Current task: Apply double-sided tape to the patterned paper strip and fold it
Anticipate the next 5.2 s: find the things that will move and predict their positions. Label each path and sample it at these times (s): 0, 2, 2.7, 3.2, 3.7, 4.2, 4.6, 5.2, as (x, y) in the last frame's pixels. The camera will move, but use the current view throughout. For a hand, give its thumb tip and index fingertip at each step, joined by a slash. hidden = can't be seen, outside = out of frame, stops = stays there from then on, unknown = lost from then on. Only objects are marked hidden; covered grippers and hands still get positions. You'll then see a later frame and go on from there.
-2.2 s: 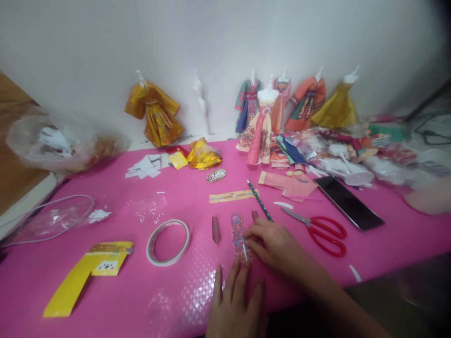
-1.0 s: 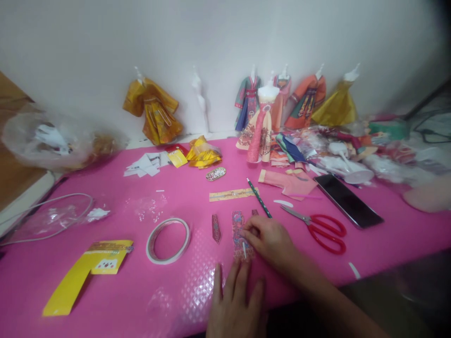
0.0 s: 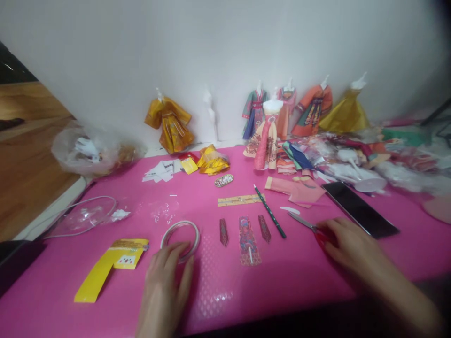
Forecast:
white double-sided tape roll: (180, 241) (225, 266) (226, 285) (225, 292) (231, 322) outside outside outside
green polka-dot pencil: (270, 211) (270, 207) (274, 219) (301, 246) hidden hidden hidden hidden
left hand: (191, 259)/(190, 248) (223, 257)/(234, 253) (245, 310)/(236, 271) (241, 328)/(225, 269) outside/(229, 286) outside/(232, 321) outside unknown
right hand: (324, 235)/(318, 230) (274, 211)/(268, 207) (261, 204)/(265, 201) (305, 225)/(287, 217) (395, 318)/(382, 326) outside outside unknown

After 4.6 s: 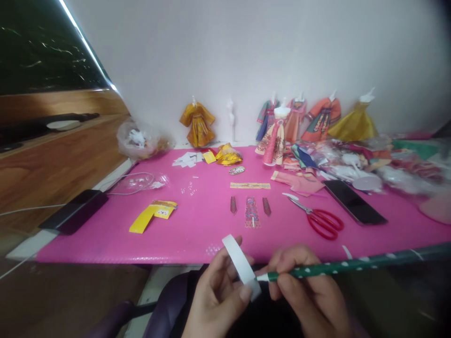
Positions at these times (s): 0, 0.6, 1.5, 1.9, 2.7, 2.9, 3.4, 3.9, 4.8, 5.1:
white double-sided tape roll: (241, 267) (243, 277) (245, 283) (244, 282) (245, 283) (245, 284) (245, 284) (245, 285) (247, 288) (248, 289)
green polka-dot pencil: (345, 266) (359, 299) (361, 308) (360, 308) (361, 310) (361, 311) (361, 309) stops
left hand: (252, 286)/(241, 242) (259, 297)/(247, 247) (258, 301)/(249, 251) (257, 300)/(248, 251) (256, 303)/(248, 252) (259, 304)/(249, 253) (258, 304)/(250, 252) (259, 308)/(249, 254) (263, 314)/(256, 258) (264, 316)/(259, 263)
right hand: (284, 277)/(278, 286) (280, 290)/(280, 304) (283, 293)/(285, 311) (283, 293)/(285, 313) (281, 291)/(283, 307) (284, 291)/(284, 311) (282, 291)/(283, 307) (282, 294)/(285, 312) (283, 295)/(285, 310) (284, 292)/(286, 309)

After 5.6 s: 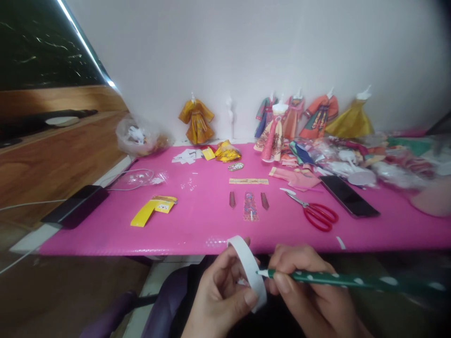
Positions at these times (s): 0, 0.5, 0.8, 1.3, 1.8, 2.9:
left hand: (260, 298)/(256, 258) (265, 300)/(257, 258) (269, 298)/(261, 255) (270, 301)/(263, 256) (273, 307)/(267, 252) (273, 313)/(269, 271)

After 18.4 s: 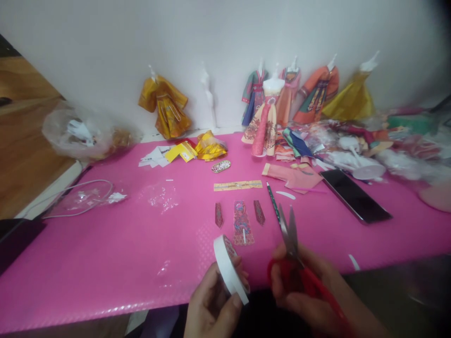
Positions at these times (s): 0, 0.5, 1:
white double-sided tape roll: (230, 269) (236, 272) (240, 273)
red-handled scissors: (298, 268) (282, 283) (281, 285)
left hand: (243, 287)/(236, 255) (249, 290)/(242, 259) (254, 293)/(252, 264)
right hand: (280, 299)/(273, 266) (258, 296)/(260, 275) (250, 298)/(256, 277)

